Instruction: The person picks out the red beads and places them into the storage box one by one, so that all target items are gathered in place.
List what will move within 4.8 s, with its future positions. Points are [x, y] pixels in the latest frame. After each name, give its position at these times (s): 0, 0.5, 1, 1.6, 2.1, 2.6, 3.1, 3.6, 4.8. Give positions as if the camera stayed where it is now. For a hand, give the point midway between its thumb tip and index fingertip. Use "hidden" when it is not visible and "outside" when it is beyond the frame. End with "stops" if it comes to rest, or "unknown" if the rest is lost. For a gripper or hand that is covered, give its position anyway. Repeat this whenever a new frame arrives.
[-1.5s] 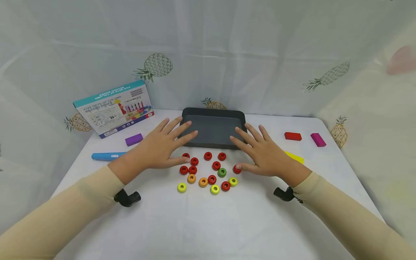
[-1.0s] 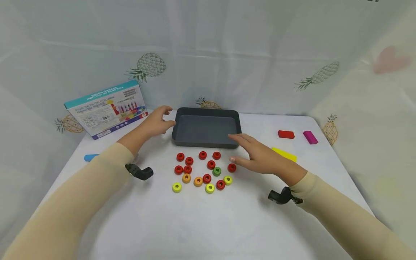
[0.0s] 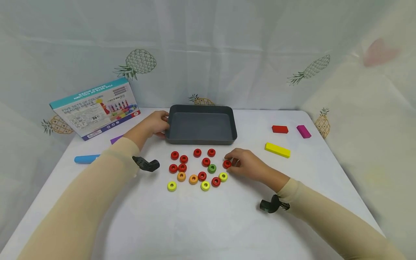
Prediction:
red bead: [227, 164] [227, 155] [225, 133] [217, 120] [212, 116] [211, 119] [211, 121] hidden [212, 120]
right hand: [227, 167] [227, 158] [226, 136] [218, 121] [212, 116] [211, 119] [212, 118] [209, 119] [214, 178]

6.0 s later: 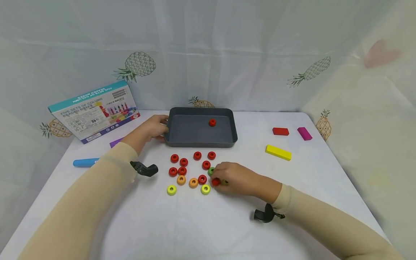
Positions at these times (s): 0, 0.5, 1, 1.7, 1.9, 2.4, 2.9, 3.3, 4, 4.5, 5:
red bead: [216, 182] [217, 147] [210, 119] [203, 116] stops
red bead: [211, 155] [211, 155] [211, 155] [211, 155] [211, 155] [211, 155] [211, 155] [211, 155] [212, 157] [212, 153] [211, 129]
right hand: [214, 187] [216, 152] [208, 123] [203, 119] [201, 120] [202, 115] [205, 128] [213, 147] [210, 160] [212, 156] [209, 131]

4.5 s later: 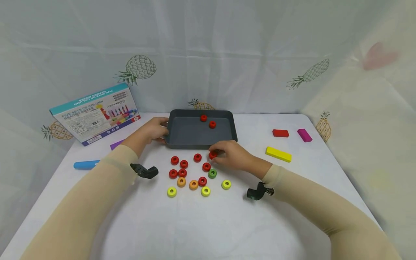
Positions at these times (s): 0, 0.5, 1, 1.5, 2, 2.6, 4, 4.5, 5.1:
red bead: [213, 155] [211, 131] [204, 117] [200, 118] [201, 123] stops
red bead: [206, 167] [206, 167] [206, 167] [206, 167] [206, 167] [206, 167] [207, 167] [209, 148] [204, 121]
right hand: [212, 157] [209, 133] [205, 116] [198, 118] [200, 121] [203, 118] [203, 168] [206, 150] [205, 124]

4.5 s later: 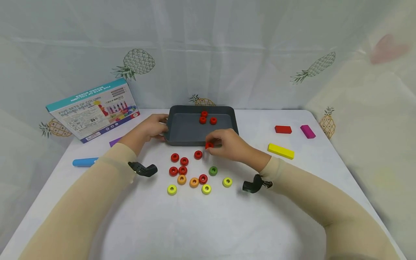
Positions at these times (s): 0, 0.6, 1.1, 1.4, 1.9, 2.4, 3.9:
red bead: [209, 145] [204, 118] [203, 117] [203, 120] [204, 124] [204, 127] [204, 127]
right hand: [207, 148] [205, 122] [201, 119] [201, 122] [201, 125] [202, 121] [198, 183]

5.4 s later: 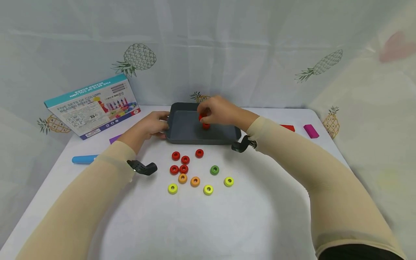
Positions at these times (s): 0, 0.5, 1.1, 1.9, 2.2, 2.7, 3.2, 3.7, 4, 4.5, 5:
red bead: [200, 153] [200, 153] [200, 153] [200, 153] [200, 153] [199, 153] [202, 152] [205, 136] [200, 124] [199, 114] [197, 111]
right hand: [200, 119] [196, 117] [195, 119] [200, 129] [200, 145] [196, 156] [199, 155] [202, 140] [199, 126] [198, 115] [196, 111]

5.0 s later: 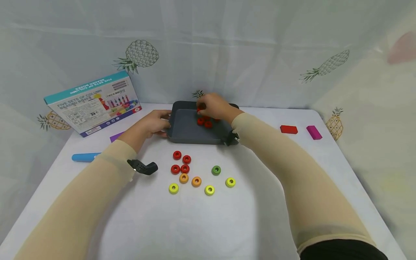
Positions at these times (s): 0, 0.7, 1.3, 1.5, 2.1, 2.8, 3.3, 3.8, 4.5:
red bead: [187, 160] [187, 160] [187, 160] [187, 160] [187, 159] [188, 157] [189, 142] [190, 121] [190, 111]
right hand: [198, 110] [196, 107] [186, 116] [184, 131] [184, 160] [186, 160] [188, 143] [188, 122] [189, 110]

